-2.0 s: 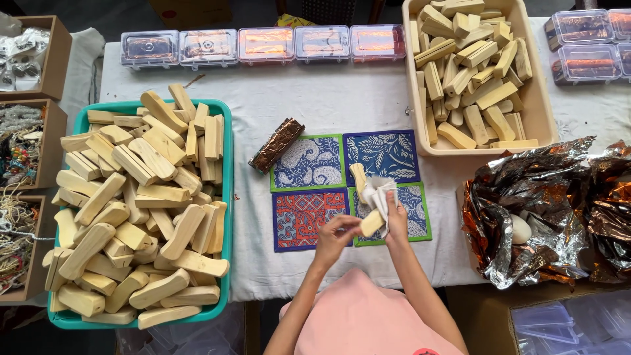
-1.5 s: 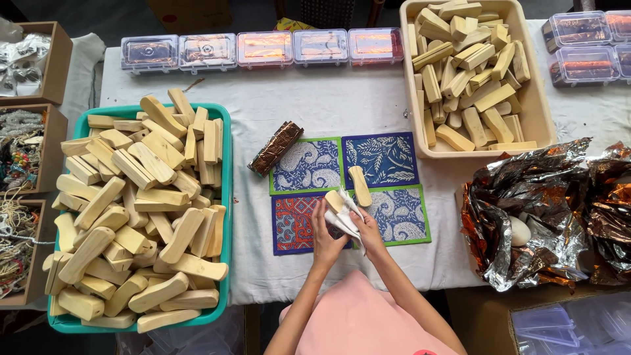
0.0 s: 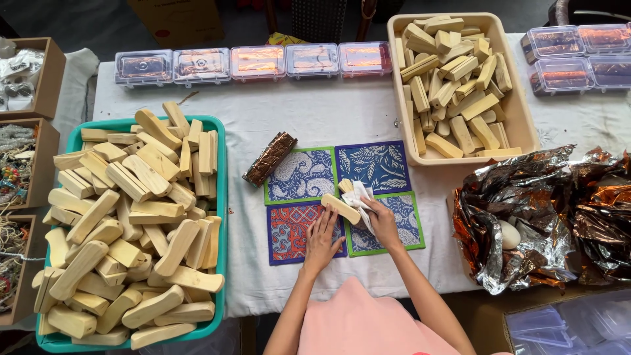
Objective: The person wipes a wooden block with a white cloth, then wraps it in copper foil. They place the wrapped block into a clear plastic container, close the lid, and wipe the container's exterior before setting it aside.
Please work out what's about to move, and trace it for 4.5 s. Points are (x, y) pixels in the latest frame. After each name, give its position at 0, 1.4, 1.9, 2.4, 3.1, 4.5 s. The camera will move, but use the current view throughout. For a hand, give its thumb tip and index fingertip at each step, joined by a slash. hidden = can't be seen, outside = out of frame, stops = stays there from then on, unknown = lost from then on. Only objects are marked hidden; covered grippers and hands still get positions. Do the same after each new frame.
white cloth: (360, 200) (427, 150) stops
pale wooden block: (347, 187) (347, 187) (347, 187) (351, 197) (349, 203) (344, 204)
left hand: (344, 238)/(335, 208) (343, 240)/(333, 210) (345, 240)/(333, 211) (332, 220)/(343, 199) (336, 205)/(332, 201) (337, 215)/(338, 187)
right hand: (370, 210)/(362, 196) (409, 155)/(417, 152) (348, 198)/(357, 176) (351, 205)/(356, 185) (353, 205)/(356, 188) (351, 206)/(348, 180)

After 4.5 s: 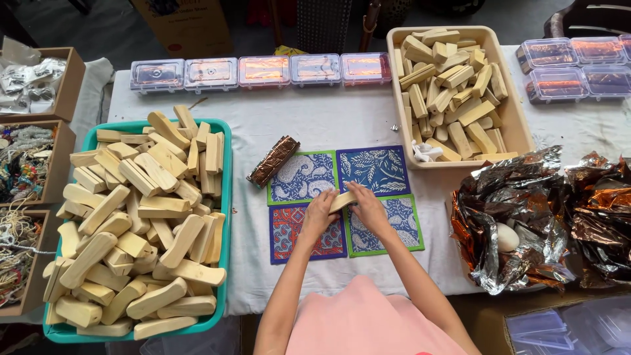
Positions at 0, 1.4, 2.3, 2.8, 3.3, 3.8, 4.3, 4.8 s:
copper foil sheet: hidden hidden hidden hidden (515, 192) (518, 191) (521, 194) (551, 162)
left hand: (337, 216)/(338, 189) (330, 214)/(330, 194) (329, 216)/(331, 196) (333, 217)/(309, 196) (327, 220)/(316, 205) stops
right hand: (351, 208)/(348, 182) (352, 209)/(351, 194) (355, 213)/(354, 197) (420, 201)/(428, 189) (494, 210)/(498, 203) (500, 211)/(506, 209) (547, 195)/(549, 196) (617, 186)/(619, 182)

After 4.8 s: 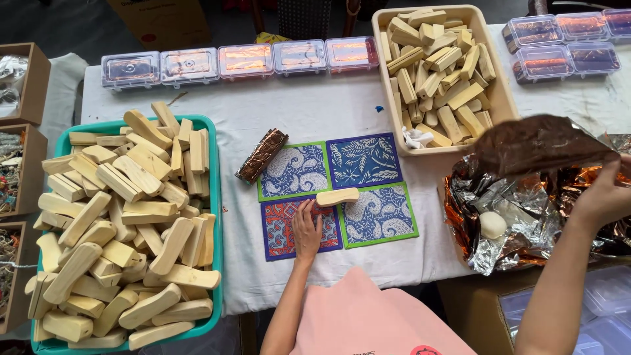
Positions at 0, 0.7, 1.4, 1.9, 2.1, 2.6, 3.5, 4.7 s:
pale wooden block: (337, 196) hidden hidden (353, 197) (365, 196) (395, 193) (334, 189) (337, 200)
pale wooden block: (338, 202) hidden hidden hidden hidden (388, 199) (331, 197) (339, 208)
copper foil sheet: (542, 146) (342, 179) (329, 178) (321, 171) (320, 165) (329, 175) stops
left hand: (320, 216)/(312, 200) (313, 214)/(304, 201) (334, 219)/(341, 199) (325, 207)/(333, 194) (326, 209)/(335, 197) (338, 225)/(340, 207) (341, 231)/(339, 211) (327, 218)/(323, 195)
right hand: (608, 167)/(609, 163) (347, 226)/(346, 217) (349, 223)/(349, 212) (349, 207)/(357, 178) (349, 209)/(347, 188) (394, 206)/(403, 188) (339, 202)/(338, 182) (350, 214)/(345, 193)

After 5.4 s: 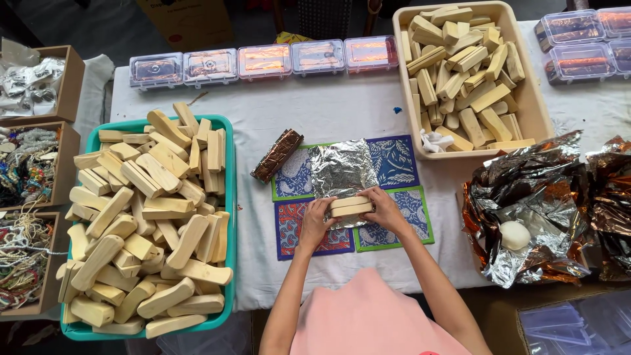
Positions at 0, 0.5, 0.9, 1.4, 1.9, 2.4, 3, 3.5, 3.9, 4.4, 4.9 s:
left hand: (339, 221)/(335, 197) (355, 232)/(353, 224) (352, 227)/(350, 224) (344, 229)/(345, 223) (342, 220)/(339, 215) (343, 215)/(345, 200) (341, 206)/(342, 198) (339, 197)/(336, 199) (339, 196)/(335, 199) (359, 208)/(357, 196) (354, 208)/(352, 196)
right hand: (362, 217)/(358, 195) (364, 216)/(359, 195) (359, 216)/(357, 191) (362, 214)/(358, 191) (358, 224)/(356, 190) (363, 215)/(358, 191) (366, 208)/(358, 192) (362, 198)/(363, 192) (362, 197)/(364, 194) (365, 198)/(365, 195) (393, 188)/(397, 178)

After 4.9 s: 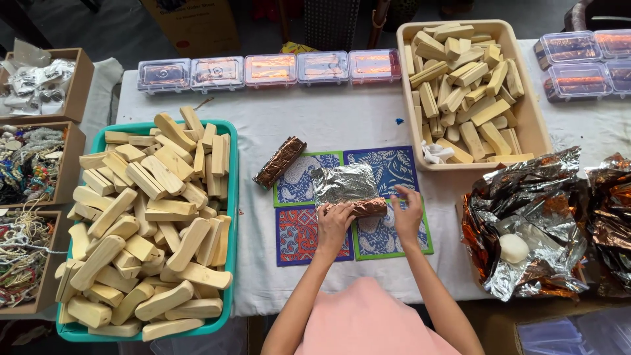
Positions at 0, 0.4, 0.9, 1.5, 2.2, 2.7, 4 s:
left hand: (354, 216)/(352, 205) (354, 219)/(351, 204) (341, 225)/(350, 203) (344, 223)/(346, 201) (343, 217)/(338, 199) (338, 216)/(329, 201) (317, 202)/(313, 199)
right hand: (393, 197)/(397, 188) (360, 222)/(356, 202) (359, 222)/(355, 200) (358, 220)/(355, 199) (359, 218)/(352, 195) (359, 218)/(349, 195) (363, 217)/(355, 195)

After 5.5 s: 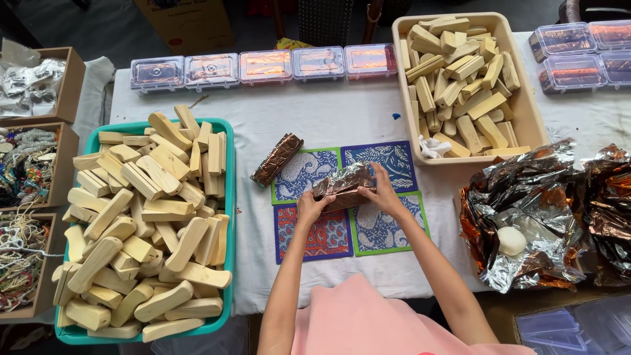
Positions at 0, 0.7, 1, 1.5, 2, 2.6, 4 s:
copper foil sheet: (343, 188) (344, 196) (347, 198) (347, 198) (343, 203) (344, 203) (355, 196)
left hand: (335, 198)/(323, 199) (334, 198)/(325, 194) (344, 211)/(340, 188) (341, 208)/(339, 198) (340, 201)/(338, 198) (343, 209)/(331, 187) (343, 209)/(341, 196)
right hand: (355, 191)/(370, 162) (361, 194)/(359, 187) (360, 193)/(358, 188) (362, 204)/(356, 193) (357, 201)/(356, 194) (356, 197)/(356, 193) (376, 179)/(383, 173)

